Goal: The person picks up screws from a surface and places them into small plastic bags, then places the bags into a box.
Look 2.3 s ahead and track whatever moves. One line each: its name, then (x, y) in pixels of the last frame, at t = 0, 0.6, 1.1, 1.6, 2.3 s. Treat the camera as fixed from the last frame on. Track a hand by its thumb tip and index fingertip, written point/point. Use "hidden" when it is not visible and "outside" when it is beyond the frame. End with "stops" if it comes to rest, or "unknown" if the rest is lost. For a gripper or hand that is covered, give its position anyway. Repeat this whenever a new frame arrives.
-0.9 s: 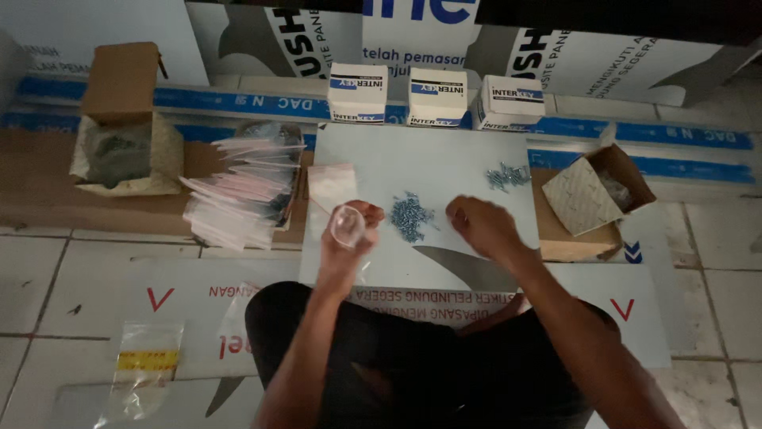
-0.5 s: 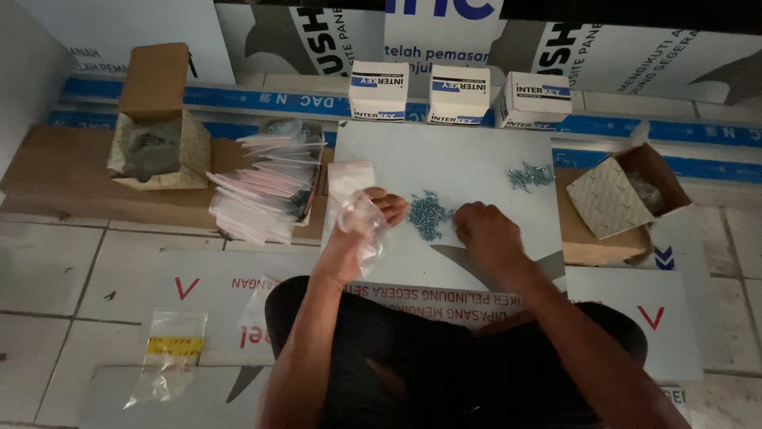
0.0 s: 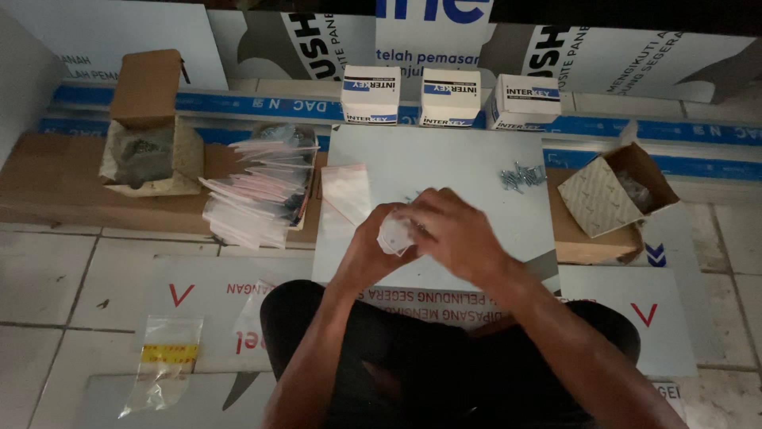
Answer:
left hand: (423, 251)/(408, 208) (409, 242)/(392, 210) (420, 244)/(403, 211) (422, 247)/(402, 220) (417, 245)/(392, 212)
right hand: (411, 222)/(407, 216) (445, 218)/(446, 216) (429, 214)/(427, 202) (456, 222)/(457, 222) (453, 223)/(453, 218)

